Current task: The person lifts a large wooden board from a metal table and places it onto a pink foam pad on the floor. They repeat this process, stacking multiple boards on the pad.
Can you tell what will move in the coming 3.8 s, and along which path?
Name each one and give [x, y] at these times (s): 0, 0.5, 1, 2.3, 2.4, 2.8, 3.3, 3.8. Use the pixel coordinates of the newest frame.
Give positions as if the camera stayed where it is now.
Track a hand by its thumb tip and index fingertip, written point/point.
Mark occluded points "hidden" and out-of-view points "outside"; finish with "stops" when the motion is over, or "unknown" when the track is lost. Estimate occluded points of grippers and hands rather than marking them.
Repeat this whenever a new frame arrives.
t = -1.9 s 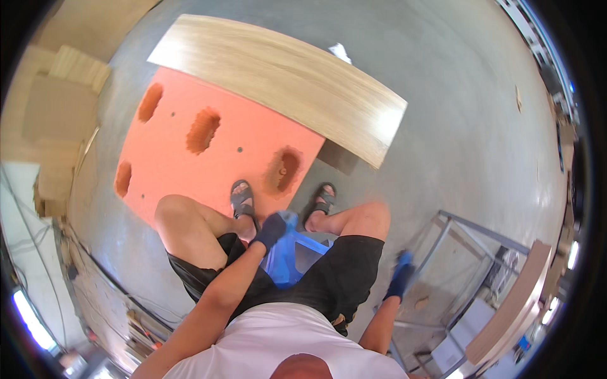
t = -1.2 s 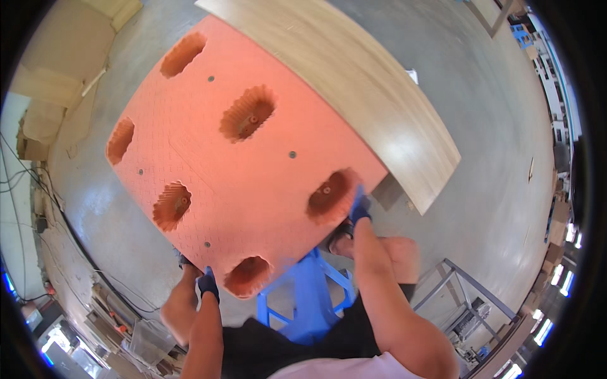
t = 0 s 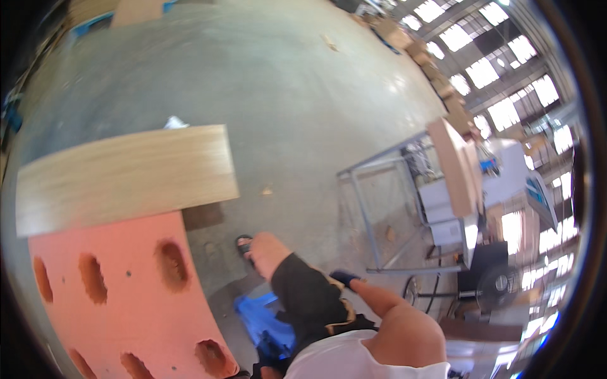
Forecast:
long wooden board: [467, 166] [467, 166] [453, 175] [333, 162] [325, 168] [294, 206] [168, 191] [121, 189]
left hand: [262, 332]/[269, 333] [211, 280]/[213, 284] [205, 287]/[207, 293] [138, 206]/[148, 180] [124, 226]/[132, 198] [155, 263]/[154, 257] [88, 252]/[92, 244] [102, 227]/[106, 236]
right hand: [325, 280]/[331, 281] [372, 265]/[364, 265] [475, 223]/[465, 215] [484, 251]/[473, 245] [482, 252]/[475, 244] [473, 237]/[465, 225] [355, 191]/[343, 181] [244, 213]/[245, 217]

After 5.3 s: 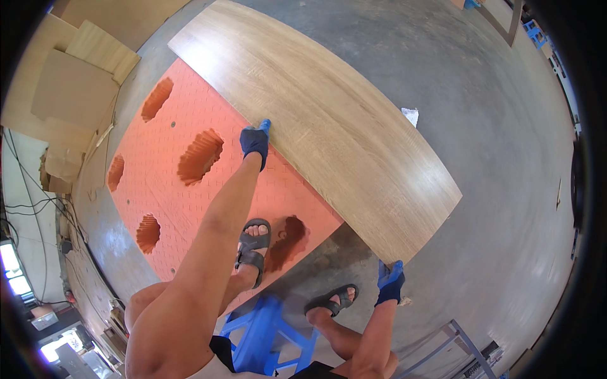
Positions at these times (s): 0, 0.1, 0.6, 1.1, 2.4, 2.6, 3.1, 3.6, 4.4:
long wooden board: [318, 128] [317, 129] [320, 122] [378, 173] stops
left hand: [269, 122]/[261, 136] [268, 123]/[261, 137] [268, 123]/[261, 130] [299, 212]/[301, 215] unknown
right hand: [401, 261]/[395, 256] [402, 260]/[395, 255] [395, 255]/[391, 250] [398, 366]/[412, 355] outside outside outside outside outside

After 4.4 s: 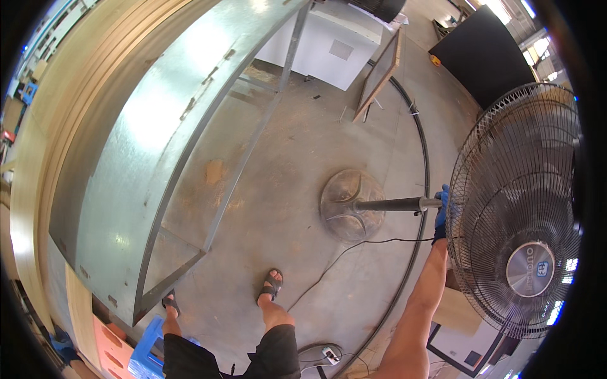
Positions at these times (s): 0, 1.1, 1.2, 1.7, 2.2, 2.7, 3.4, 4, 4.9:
long wooden board: [38, 152] [26, 267] [28, 266] [29, 274] [22, 252] [20, 249] hidden [44, 323] [60, 310]
long wooden board: hidden [151, 40] [150, 42] [102, 92] [59, 209] [63, 191] [52, 284] [69, 311] [87, 291]
black pedestal fan: [522, 237] [529, 288] stops
left hand: [58, 334]/[62, 339] [62, 331]/[66, 320] [63, 329]/[67, 318] [59, 330]/[64, 320] [56, 322]/[61, 314] [57, 318]/[63, 314] unknown
right hand: [447, 190]/[446, 191] [69, 153]/[93, 165] [70, 154]/[94, 167] [47, 228]/[64, 239] [67, 328]/[72, 323] [68, 332]/[73, 323] [46, 307]/[54, 300] [48, 303]/[59, 290] [44, 290]/[51, 283]

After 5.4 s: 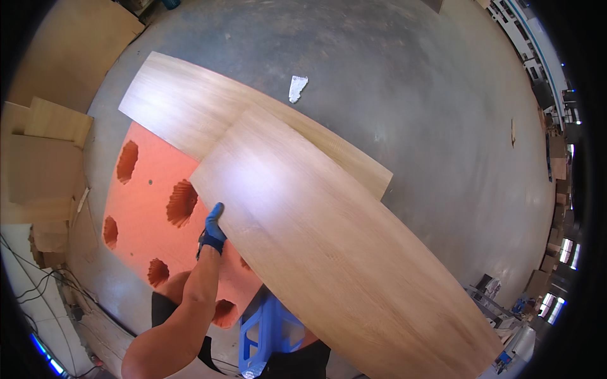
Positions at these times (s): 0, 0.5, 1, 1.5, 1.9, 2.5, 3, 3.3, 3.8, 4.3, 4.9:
long wooden board: [332, 246] [277, 182] [266, 162] [281, 167] [278, 162] [271, 157] [253, 156] [252, 160] [288, 174] [298, 177] [296, 158]
long wooden board: [332, 244] [277, 180] [266, 161] [282, 166] [279, 161] [271, 156] [253, 155] [252, 159] [288, 174] [298, 177] [296, 158]
left hand: [220, 203]/[230, 199] [163, 159]/[176, 158] [169, 149]/[171, 159] [174, 153]/[180, 157] [165, 138]/[170, 142] [169, 133]/[175, 137] [171, 134]/[173, 142] [170, 137]/[171, 145] [286, 201]/[288, 213] [297, 204]/[299, 212] [287, 206]/[289, 213]
right hand: [410, 338]/[407, 328] [369, 304]/[368, 294] [316, 246]/[309, 246] [370, 257]/[363, 258] [359, 253]/[354, 253] [364, 244]/[357, 245] [370, 242]/[362, 243] [367, 241]/[361, 240] [380, 180]/[393, 168] [361, 143]/[367, 150] [370, 174]/[379, 168]

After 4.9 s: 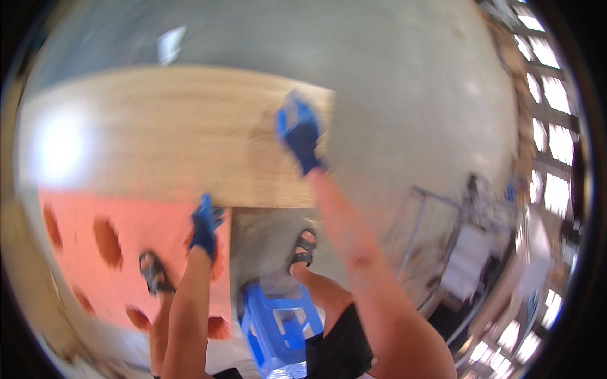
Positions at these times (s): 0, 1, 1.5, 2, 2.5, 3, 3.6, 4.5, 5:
long wooden board: hidden [520, 314] [513, 332] outside [100, 198] [145, 154] [173, 142] [201, 142] [201, 142]
left hand: [205, 195]/[214, 200] [474, 328]/[464, 325] unknown
right hand: [282, 109]/[292, 95] [457, 346]/[451, 340] [450, 353]/[449, 337] [451, 349]/[447, 336] [411, 278]/[412, 265] [304, 217]/[301, 217] [315, 203]/[316, 202] [321, 219]/[314, 212] [440, 356]/[439, 342]

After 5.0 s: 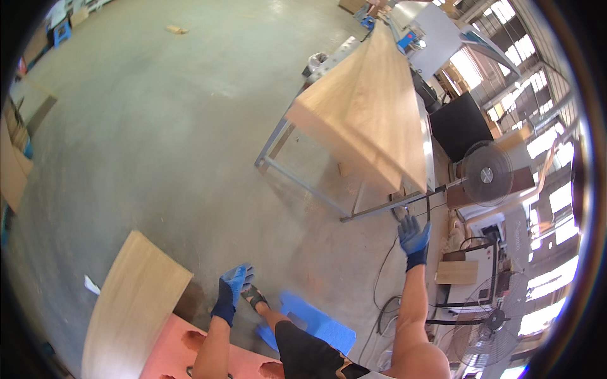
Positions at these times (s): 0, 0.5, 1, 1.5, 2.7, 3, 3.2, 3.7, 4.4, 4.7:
long wooden board: [389, 104] [354, 141] [205, 268] [237, 282] [133, 320] [127, 315] [125, 315] [124, 313] [133, 314] [133, 314]
left hand: [241, 268]/[248, 266] [328, 271]/[322, 263] outside [199, 356]/[200, 348] [145, 374]/[150, 370] [138, 373]/[142, 370] [136, 373]/[140, 370] [135, 375]/[141, 373] [152, 352]/[159, 347] [243, 342]/[249, 341]
right hand: [430, 222]/[413, 215] [369, 247]/[361, 245] [426, 203]/[414, 192] [370, 211]/[363, 202] [205, 268]/[211, 263] [198, 272]/[201, 268] [194, 274]/[197, 270] [191, 274]/[193, 272] [297, 307]/[299, 307] [304, 337]/[306, 338]

